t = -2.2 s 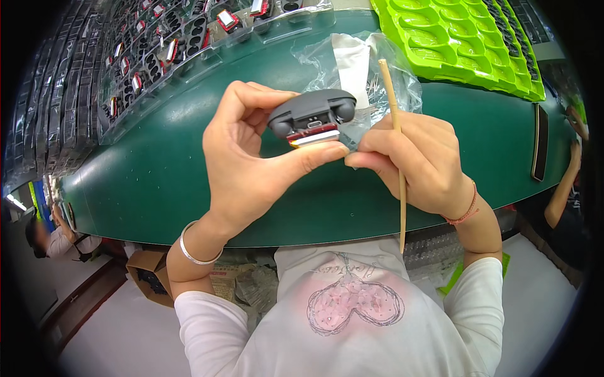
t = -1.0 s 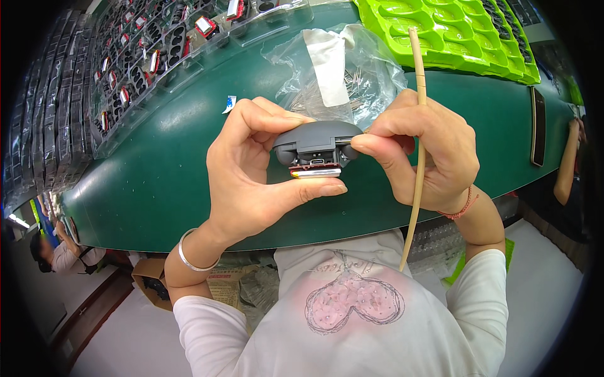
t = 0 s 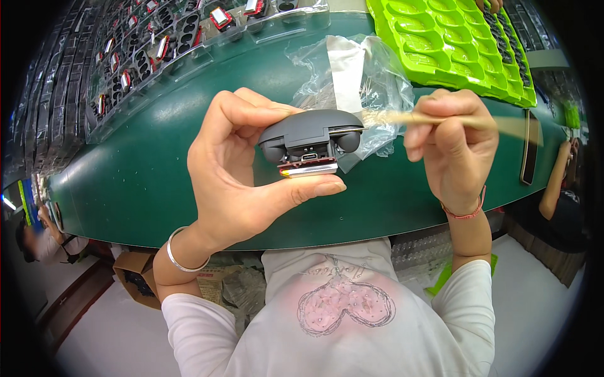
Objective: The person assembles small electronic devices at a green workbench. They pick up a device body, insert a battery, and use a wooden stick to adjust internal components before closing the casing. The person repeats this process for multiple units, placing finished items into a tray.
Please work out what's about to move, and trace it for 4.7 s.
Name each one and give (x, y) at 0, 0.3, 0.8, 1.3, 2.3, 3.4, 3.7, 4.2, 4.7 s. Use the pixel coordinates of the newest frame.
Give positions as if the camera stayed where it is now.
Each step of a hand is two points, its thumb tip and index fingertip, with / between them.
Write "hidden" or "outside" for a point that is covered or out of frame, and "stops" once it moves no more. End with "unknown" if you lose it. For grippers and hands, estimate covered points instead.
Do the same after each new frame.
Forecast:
wooden stick: (451, 121) (435, 105) (436, 107) (446, 114) (415, 111) (425, 127) (448, 102) (408, 178) (422, 170)
black earbud case assembly with lid: (310, 141) (311, 145) (314, 144) (312, 142) (316, 143) (324, 152) (324, 146) (336, 149) (352, 140)
thin metal hinge pin: (345, 128) (359, 132) (360, 133) (351, 125) (349, 132) hidden hidden hidden hidden
left hand: (331, 193)/(288, 121) (335, 200)/(287, 122) (336, 194)/(292, 123) (335, 188)/(288, 119) (337, 185)/(292, 121) (340, 195)/(297, 130) (344, 207)/(300, 124) (340, 181)/(310, 130) (330, 168)/(300, 144)
right hand: (445, 124)/(421, 101) (453, 96)/(417, 97) (453, 101)/(421, 101) (450, 113)/(423, 104) (428, 101)/(403, 104) (425, 126)/(416, 122) (466, 94)/(442, 93) (345, 183)/(351, 133) (365, 163)/(371, 136)

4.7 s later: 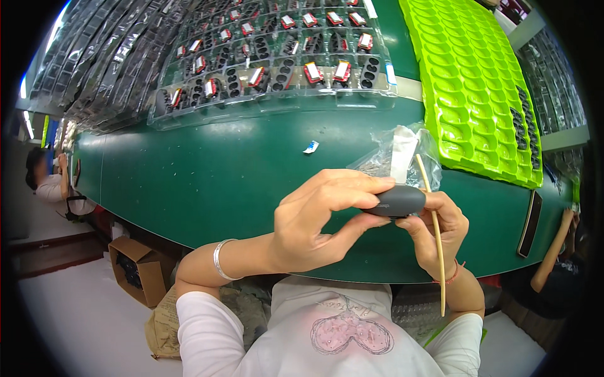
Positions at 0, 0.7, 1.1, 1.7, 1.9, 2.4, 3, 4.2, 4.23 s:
black earbud case assembly with lid: (395, 202) (405, 199) (405, 198) (401, 201) (362, 164) hidden hidden hidden hidden
black earbud case body with battery: (176, 97) (176, 97) (176, 97) (176, 97) (176, 97) (176, 97) (176, 97) (371, 179) (377, 183)
left hand: (376, 219)/(371, 198) (379, 209)/(377, 171) (373, 210)/(372, 172) (386, 218)/(387, 174) (359, 187)/(359, 147) (169, 74)/(158, 77) (164, 79)/(159, 82) (361, 193)/(359, 156) (365, 197)/(363, 160)
right hand: (398, 220)/(407, 201) (408, 222)/(421, 202) (409, 222)/(421, 201) (403, 220)/(417, 198) (402, 209)/(410, 181) (401, 207)/(403, 186) (402, 210)/(402, 189) (407, 216)/(415, 195) (404, 217)/(414, 194)

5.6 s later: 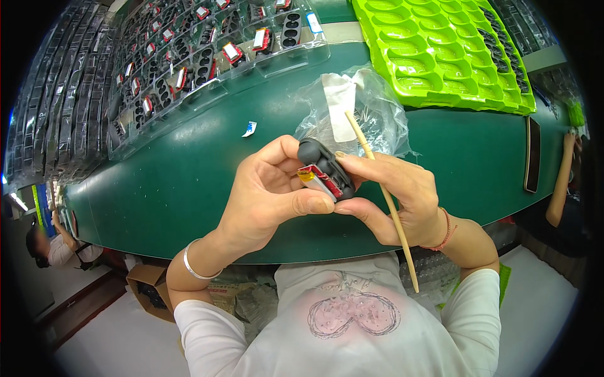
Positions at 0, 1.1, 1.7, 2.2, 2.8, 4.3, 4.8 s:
wooden stick: (389, 198) (517, 106) (405, 171) (418, 169) (421, 179) (416, 183) (413, 190)
black earbud case body with battery: (324, 172) (304, 161) (280, 161) (281, 152) (312, 177) (327, 186) (319, 193)
black oval case lid: hidden (491, 49) (348, 161) (354, 156) (365, 163) (358, 167) (354, 176)
left hand: (326, 203)/(314, 162) (307, 186)/(295, 149) (271, 171)/(286, 135) (299, 188)/(275, 138) (319, 209)/(318, 159) (316, 215)/(324, 161) (310, 235)/(312, 172)
right hand: (341, 208)/(341, 159) (496, 72)/(500, 61) (362, 181)/(364, 160) (367, 176)/(371, 157) (363, 185)/(360, 127) (355, 195)/(349, 139) (352, 207)/(345, 151)

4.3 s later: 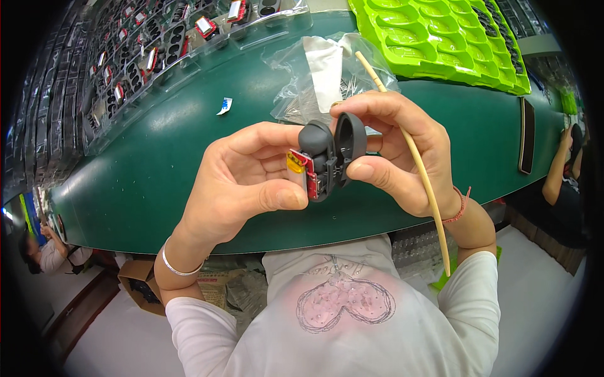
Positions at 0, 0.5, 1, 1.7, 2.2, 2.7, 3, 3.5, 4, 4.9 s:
wooden stick: (418, 158) (414, 166) (405, 165) (412, 178) (392, 177) (397, 143) (382, 142) (357, 133) (349, 130) (405, 146)
black earbud case body with battery: (314, 162) (304, 171) (306, 171) (317, 199) (309, 190) (318, 205) (284, 150) (287, 120) (283, 116) (287, 128)
black oval case lid: (350, 139) (346, 150) (340, 153) (321, 174) (309, 169) (323, 179) (285, 127) (289, 103) (284, 99) (286, 110)
clear plastic bag of pins: (330, 83) (330, 83) (330, 83) (330, 83) (330, 83) (332, 89) (287, 96) (306, 119) (304, 119) (300, 118)
left hand: (303, 198)/(310, 134) (297, 221)/(297, 148) (308, 215)/(295, 158) (325, 238)/(311, 140) (322, 215)/(304, 153) (318, 228)/(305, 163) (295, 180)/(275, 117) (293, 144)/(280, 99) (287, 141)/(276, 99) (296, 150)/(277, 106)
right hand: (347, 172)/(339, 108) (344, 186)/(335, 121) (343, 184)/(325, 125) (341, 196)/(325, 147) (338, 188)/(332, 146) (368, 115)/(351, 99) (351, 124)/(336, 113) (338, 120)/(339, 113) (322, 121)/(326, 113) (338, 137)/(347, 124)

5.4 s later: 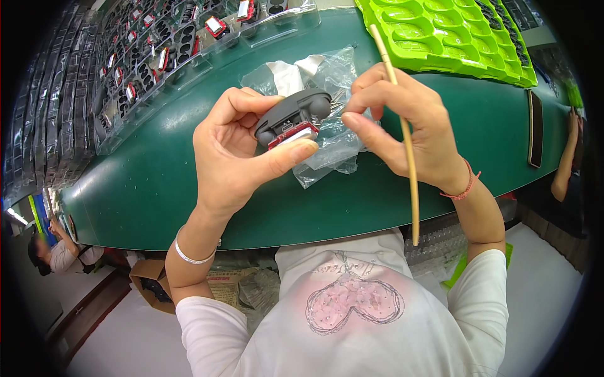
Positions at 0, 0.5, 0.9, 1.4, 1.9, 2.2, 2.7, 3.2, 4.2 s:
wooden stick: (407, 134) (432, 140) (428, 140) (414, 143) (439, 131) (441, 88) (411, 93) (410, 92) (398, 97)
black earbud case body with battery: (293, 126) (319, 171) (319, 167) (310, 153) (314, 158) (320, 172) (316, 167) (318, 167) (323, 169)
black oval case lid: (292, 107) (319, 144) (317, 142) (307, 128) (312, 133) (318, 146) stops
thin metal hinge pin: (338, 118) (348, 147) (346, 147) (333, 125) (340, 127) (350, 142) (351, 136) stops
left hand: (306, 150)/(280, 104) (332, 201)/(308, 136) (332, 198)/(306, 135) (328, 177)/(297, 125) (331, 186)/(298, 130) (334, 200)/(302, 139) (334, 199)/(298, 133) (334, 198)/(301, 134) (333, 191)/(300, 132)
right hand: (350, 125)/(357, 114) (362, 148)/(373, 131) (359, 150)/(368, 135) (351, 127)/(357, 114) (408, 99)/(377, 56) (450, 76)/(407, 85) (425, 78)/(399, 91) (421, 83)/(395, 94) (408, 88)/(385, 96)

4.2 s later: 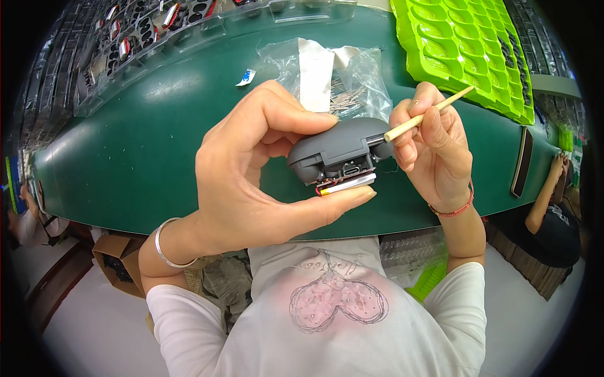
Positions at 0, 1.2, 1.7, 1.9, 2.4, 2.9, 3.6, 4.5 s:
wooden stick: (429, 113) (436, 116) (438, 126) (439, 131) (455, 129) (430, 172) (434, 176) (435, 168)
black earbud case body with battery: (342, 170) (340, 170) (340, 172) (341, 174) (346, 169) (366, 156) (369, 155) (372, 156)
black oval case lid: (340, 139) (338, 140) (339, 144) (341, 146) (350, 139) (368, 129) stops
left hand: (345, 194)/(327, 125) (341, 192)/(326, 124) (337, 192)/(327, 128) (338, 195)/(332, 129) (349, 204)/(341, 124) (345, 177)/(352, 121) (323, 153)/(318, 106) (334, 156)/(319, 75)
right hand: (441, 107)/(418, 108) (437, 121)/(422, 117) (430, 136)/(419, 124) (429, 138)/(420, 126) (459, 131)/(444, 123) (364, 159)/(372, 124) (363, 165)/(373, 142) (373, 160)/(378, 135)

